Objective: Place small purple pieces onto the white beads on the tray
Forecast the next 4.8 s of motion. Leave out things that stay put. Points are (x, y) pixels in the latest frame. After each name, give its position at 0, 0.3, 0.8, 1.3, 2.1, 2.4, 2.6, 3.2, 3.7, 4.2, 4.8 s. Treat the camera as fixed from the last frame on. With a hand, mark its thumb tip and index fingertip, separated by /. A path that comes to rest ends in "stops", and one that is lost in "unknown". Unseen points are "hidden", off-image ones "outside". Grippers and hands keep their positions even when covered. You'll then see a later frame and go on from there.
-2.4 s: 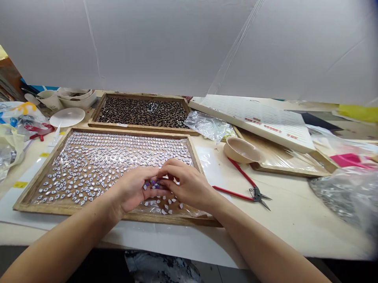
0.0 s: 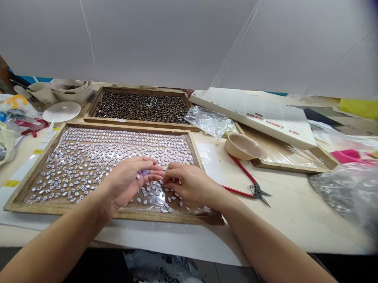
handful of small purple pieces: (144, 174) (144, 174) (146, 177) (153, 184) (128, 159) (128, 158) (129, 158) (138, 168) (156, 189) (158, 194) (157, 190)
left hand: (155, 164)/(159, 163) (155, 164)/(159, 163) (155, 163)/(161, 164) (156, 164)/(164, 170) (134, 149)/(139, 145) (133, 148)/(137, 143) (133, 147)/(137, 142) (147, 159)/(154, 157) (170, 181)/(177, 183) (172, 188)/(173, 183) (171, 189)/(175, 186)
right hand: (170, 182)/(166, 188) (169, 182)/(165, 186) (172, 176)/(169, 180) (160, 179)/(152, 180) (176, 156)/(173, 158) (158, 151)/(159, 156) (156, 150)/(158, 155) (163, 150)/(155, 153) (170, 184)/(164, 187) (181, 162)/(175, 163) (170, 159)/(162, 155)

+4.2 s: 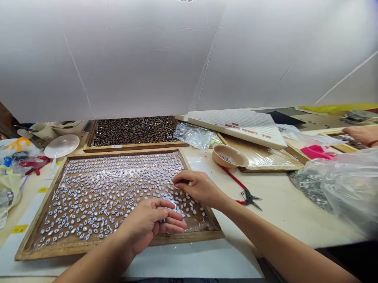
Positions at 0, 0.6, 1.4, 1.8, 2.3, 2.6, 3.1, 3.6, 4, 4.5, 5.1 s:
handful of small purple pieces: (162, 220) (161, 216) (160, 211) (162, 215) (162, 217) (156, 211) (147, 198) (148, 200) (148, 200) (149, 201) (153, 205)
left hand: (173, 213)/(174, 207) (173, 213)/(176, 209) (163, 199)/(172, 198) (166, 198)/(176, 204) (166, 198)/(177, 205) (162, 196)/(168, 198) (152, 186)/(157, 186) (153, 187)/(159, 187) (153, 186)/(159, 188) (153, 187)/(159, 188) (158, 191)/(165, 194)
right hand: (178, 183)/(174, 185) (168, 180)/(161, 177) (173, 191)/(166, 191) (170, 205)/(165, 209) (181, 196)/(180, 199) (184, 186)/(183, 188) (179, 191)/(180, 194) (179, 190)/(175, 192) (179, 189)/(176, 192) (178, 189)/(177, 192) (181, 185)/(174, 187)

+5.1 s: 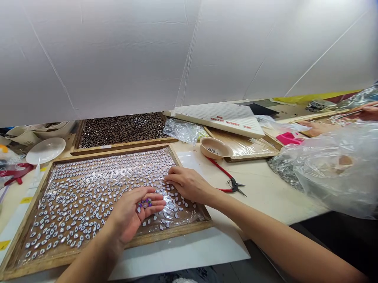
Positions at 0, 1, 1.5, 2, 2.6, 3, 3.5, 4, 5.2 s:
handful of small purple pieces: (145, 204) (151, 213) (152, 207) (145, 204) (143, 202) (147, 204) (146, 203) (140, 197) (147, 205)
left hand: (149, 189)/(156, 191) (156, 196)/(163, 198) (156, 200)/(158, 194) (148, 189)/(151, 193) (147, 189)/(150, 191) (150, 194)/(158, 193) (151, 195)/(156, 192) (145, 194)/(147, 185) (149, 190)/(157, 192)
right hand: (172, 180)/(166, 183) (162, 203)/(156, 206) (180, 169)/(177, 170) (181, 179)/(180, 181) (179, 187)/(176, 190) (172, 188)/(166, 190) (164, 193)/(160, 197) (172, 197)/(169, 201) (170, 196)/(161, 197)

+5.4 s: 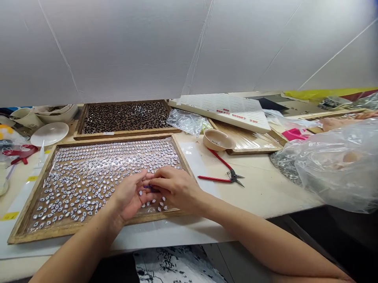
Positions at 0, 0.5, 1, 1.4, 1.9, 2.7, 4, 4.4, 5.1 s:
handful of small purple pieces: (146, 189) (144, 180) (143, 182) (144, 186) (143, 190) (146, 186) (143, 192) (136, 186) (142, 187)
left hand: (147, 172)/(157, 176) (146, 179)/(149, 169) (148, 179)/(151, 171) (146, 170)/(154, 172) (146, 172)/(153, 176) (153, 179)/(156, 174) (151, 175)/(160, 178) (146, 182)/(150, 169) (147, 169)/(157, 173)
right hand: (157, 185)/(148, 186) (171, 187)/(167, 192) (167, 189)/(163, 193) (160, 177)/(153, 180) (154, 184)/(149, 186) (182, 183)/(180, 188) (157, 189)/(153, 191) (174, 194)/(173, 199) (167, 186)/(157, 187)

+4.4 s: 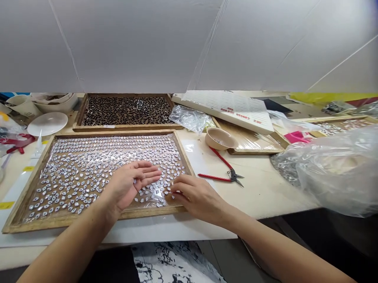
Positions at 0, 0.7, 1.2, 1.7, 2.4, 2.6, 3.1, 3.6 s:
handful of small purple pieces: (136, 181) (142, 182) (147, 193) (149, 195) (142, 187) (144, 188) hidden hidden
left hand: (147, 177)/(151, 164) (148, 164)/(159, 169) (155, 170)/(163, 177) (158, 173)/(167, 181) (151, 167)/(160, 172) (148, 164)/(162, 172) (147, 162)/(158, 173) (134, 160)/(137, 159)
right hand: (174, 190)/(172, 195) (168, 182)/(157, 182) (161, 187)/(156, 188) (165, 190)/(158, 192) (179, 196)/(181, 203) (179, 189)/(174, 193) (153, 187)/(148, 188) (152, 211)/(157, 211)

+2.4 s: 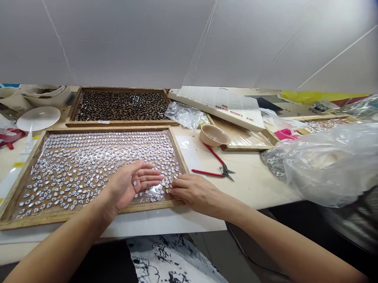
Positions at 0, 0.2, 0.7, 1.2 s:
left hand: (145, 163)/(154, 167) (142, 159)/(155, 167) (140, 157)/(152, 168) (128, 155)/(131, 154)
right hand: (173, 191)/(174, 197) (172, 184)/(167, 187) (147, 181)/(141, 183) (146, 206)/(151, 205)

